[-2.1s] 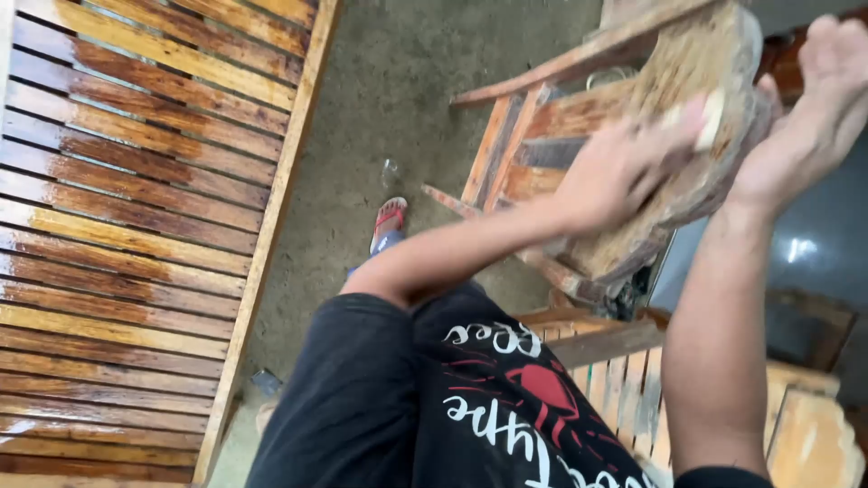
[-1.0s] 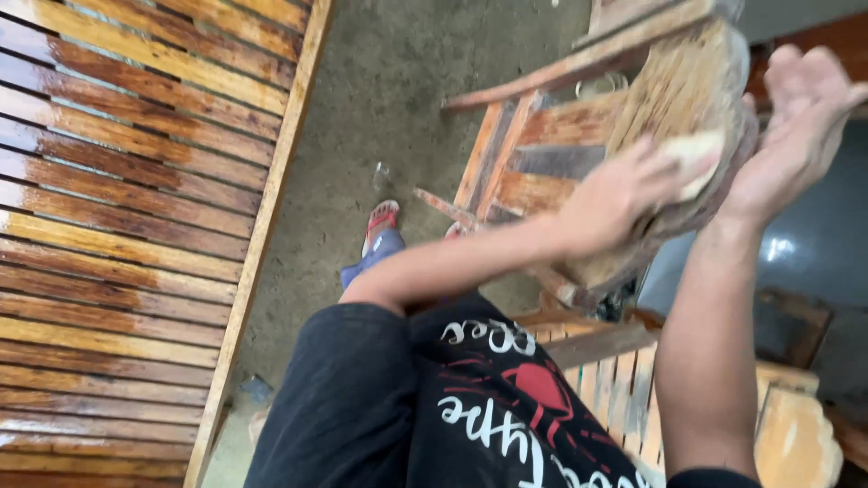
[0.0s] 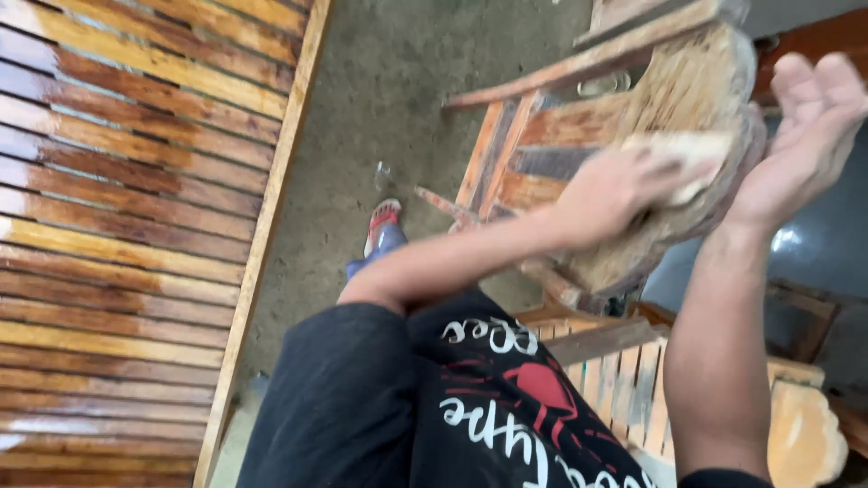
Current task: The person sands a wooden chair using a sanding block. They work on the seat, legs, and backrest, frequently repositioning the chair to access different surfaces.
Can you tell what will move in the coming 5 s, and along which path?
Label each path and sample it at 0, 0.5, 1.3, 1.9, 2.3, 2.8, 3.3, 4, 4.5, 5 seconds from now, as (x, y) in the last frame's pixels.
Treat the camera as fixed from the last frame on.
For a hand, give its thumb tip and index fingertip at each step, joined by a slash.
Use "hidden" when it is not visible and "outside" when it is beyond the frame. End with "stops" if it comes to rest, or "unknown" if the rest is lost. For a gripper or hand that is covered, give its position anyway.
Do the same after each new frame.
worn wooden chair: (597, 136) (617, 138) (597, 146) (596, 140) (610, 137) (646, 138) (684, 135) (668, 116) (643, 134) (641, 146)
folded sandpaper pad: (685, 160) (671, 190) (668, 133) (683, 114) (667, 157) (704, 102) (699, 180) (699, 115) (703, 44) (670, 72)
left hand: (662, 181)/(711, 163) (652, 211)/(702, 184) (712, 169)/(725, 105) (716, 147)/(748, 94) (676, 194)/(715, 152) (698, 130)/(740, 85) (697, 204)/(725, 173) (685, 151)/(724, 112) (690, 73)/(736, 32) (658, 99)/(689, 56)
right hand: (852, 117)/(827, 67) outside/(836, 54) (853, 111)/(833, 61) (844, 99)/(829, 58) outside/(837, 60) (831, 161)/(795, 112) (691, 238)/(678, 210) (688, 238)/(665, 215) (706, 230)/(680, 204) (685, 252)/(738, 272)

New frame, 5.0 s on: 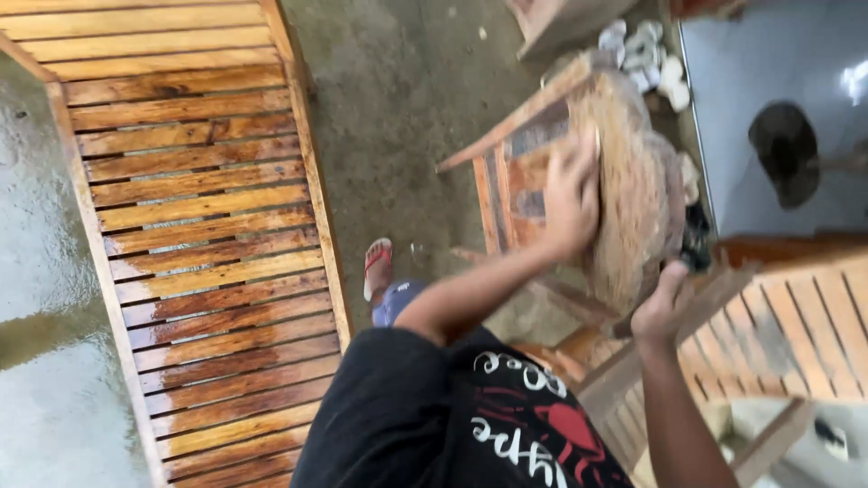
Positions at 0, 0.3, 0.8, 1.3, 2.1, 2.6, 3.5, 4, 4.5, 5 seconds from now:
worn wooden chair: (599, 197) (592, 198) (585, 197) (582, 181) (588, 198) (588, 194) (659, 171) (728, 188) (673, 130) (651, 77)
folded sandpaper pad: (583, 146) (574, 132) (557, 134) (567, 196) (588, 94) (566, 106) (648, 256) (808, 286) (749, 298) (679, 80)
left hand: (587, 167)/(590, 131) (578, 155)/(581, 118) (571, 146)/(568, 121) (587, 220)/(583, 186) (597, 115)/(604, 85) (566, 133)/(565, 99) (629, 236)/(629, 228) (681, 189)/(699, 185) (612, 76)/(639, 84) (584, 68)/(619, 68)
right hand: (683, 268)/(743, 259) (681, 261)/(744, 258) (684, 259)/(746, 258) (684, 257)/(747, 258) (682, 260)/(742, 257) (682, 252)/(722, 238) (622, 264)/(679, 226) (809, 287)/(800, 318) (744, 303)/(733, 309) (703, 131)/(712, 100)

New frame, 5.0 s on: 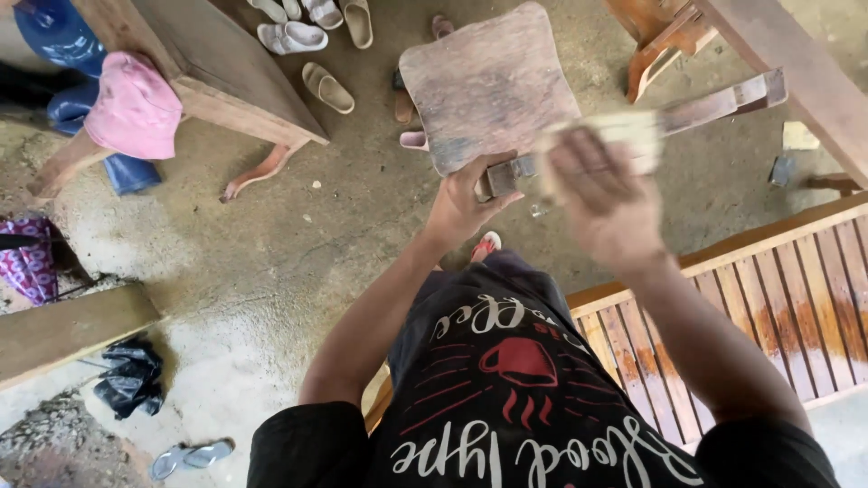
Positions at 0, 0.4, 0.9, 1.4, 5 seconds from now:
worn wooden chair: (522, 122) (523, 125) (550, 119) (512, 111) (594, 81)
folded sandpaper pad: (606, 146) (625, 128) (542, 151) (526, 158) (704, 113)
left hand: (522, 196)/(512, 156) (522, 200)/(512, 161) (511, 199)/(501, 176) (510, 198)/(508, 153) (594, 170)/(607, 119)
right hand: (682, 124)/(652, 123) (560, 175)/(555, 167) (520, 195)/(514, 181) (513, 187)/(502, 163) (685, 144)/(676, 119)

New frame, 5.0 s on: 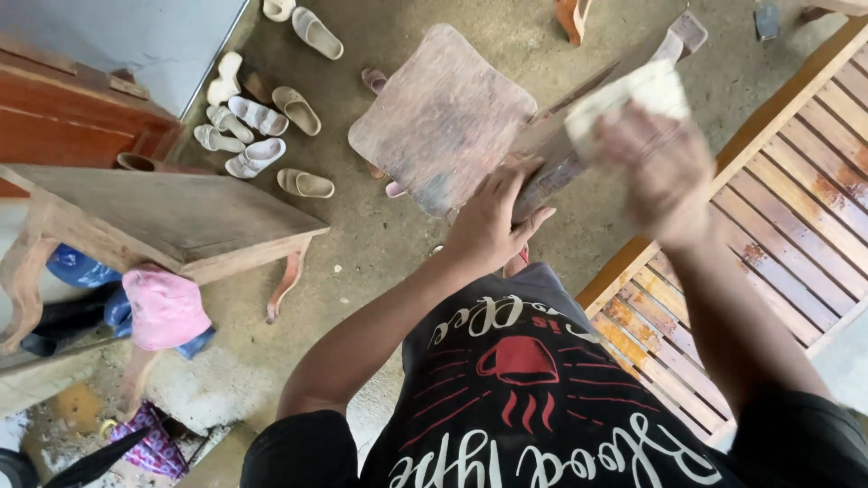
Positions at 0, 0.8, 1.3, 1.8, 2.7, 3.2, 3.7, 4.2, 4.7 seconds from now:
worn wooden chair: (509, 136) (572, 107) (576, 109) (505, 130) (477, 151) (494, 131) (539, 119) (551, 126) (547, 124)
folded sandpaper pad: (628, 108) (630, 197) (644, 190) (652, 122) (659, 55) (665, 33) (688, 20) (745, 8) (700, 44)
left hand: (553, 212)/(540, 160) (588, 136)/(589, 133) (590, 142)/(580, 149) (595, 192)/(571, 132) (584, 176)/(565, 134) (589, 176)/(568, 147) (593, 175)/(574, 144) (592, 174)/(569, 151) (593, 173)/(564, 151)
right hand: (627, 142)/(605, 126) (650, 195)/(637, 188) (662, 194)/(658, 181) (632, 162)/(604, 129) (673, 85)/(631, 57) (668, 68)/(655, 54) (685, 56)/(662, 40) (750, 11)/(751, 10) (662, 89)/(666, 72)

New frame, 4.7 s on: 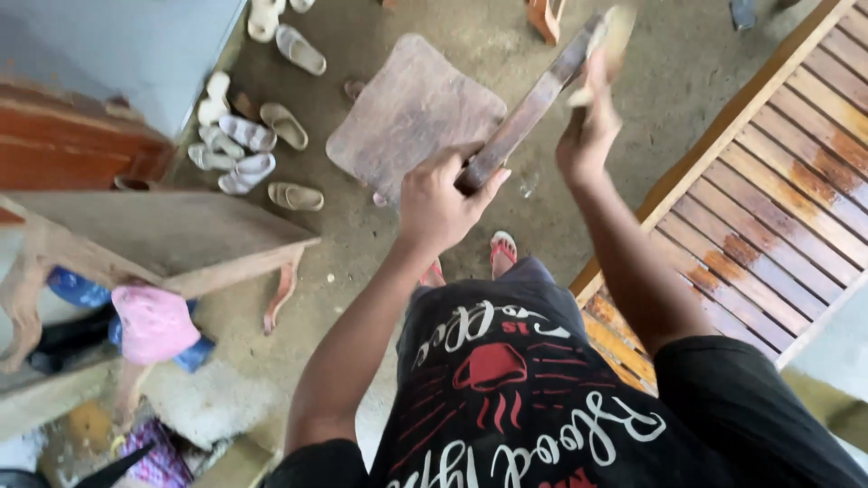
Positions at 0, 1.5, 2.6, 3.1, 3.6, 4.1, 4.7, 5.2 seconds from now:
worn wooden chair: (461, 129) (504, 121) (468, 138) (444, 128) (491, 62) (511, 60) (464, 133) (454, 165)
folded sandpaper pad: (610, 47) (567, 103) (583, 41) (505, 95) outside outside (532, 54) (555, 48)
left hand: (507, 172)/(482, 153) (474, 144)/(495, 146) (468, 217)/(448, 195) (462, 217)/(440, 183) (534, 96)/(517, 109) (504, 102)/(518, 123) (452, 170)/(472, 183) (450, 182)/(461, 195)
right hand: (582, 91)/(584, 74) (549, 100)/(574, 69) (577, 85)/(547, 64) (486, 158)/(467, 156) outside (609, 48)/(581, 50) (581, 97)/(549, 115) (570, 21)/(553, 32)

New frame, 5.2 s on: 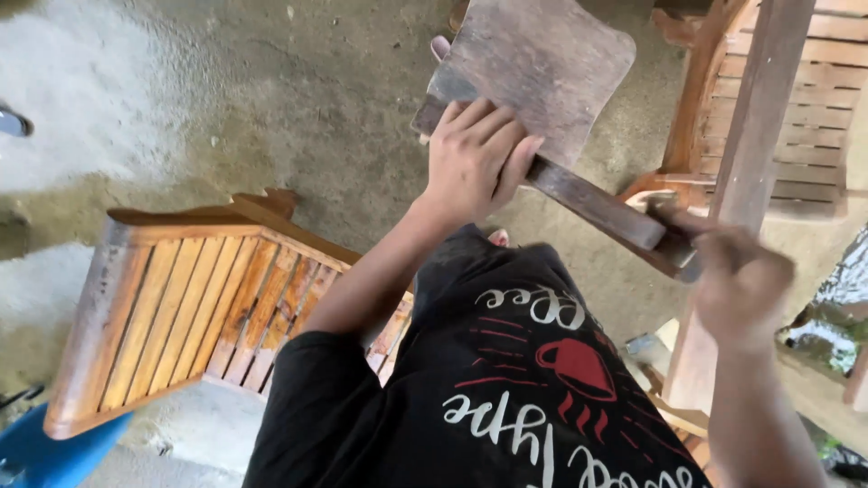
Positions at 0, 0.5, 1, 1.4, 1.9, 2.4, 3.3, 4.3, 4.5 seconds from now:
worn wooden chair: (549, 136) (549, 129) (549, 129) (549, 129) (554, 139) (558, 137) (545, 132) (521, 146) (517, 148)
folded sandpaper pad: (674, 221) (767, 188) (755, 165) (741, 192) (754, 200) (667, 183) (601, 163) (625, 177) (627, 179)
left hand: (533, 136)/(510, 152) (692, 193)/(738, 139) (679, 171)/(722, 143) (687, 161)/(707, 148) (601, 229)/(608, 177) (593, 219)/(561, 171) (596, 219)/(551, 169) (560, 212)/(525, 150) (540, 199)/(490, 133)
right hand: (707, 231)/(691, 215) (806, 160)/(800, 159) (826, 140)/(818, 114) (713, 170)/(776, 145) (694, 215)/(706, 200) (629, 203)/(670, 206) (577, 193)/(617, 181) (577, 207)/(636, 190) (572, 189)/(602, 181)

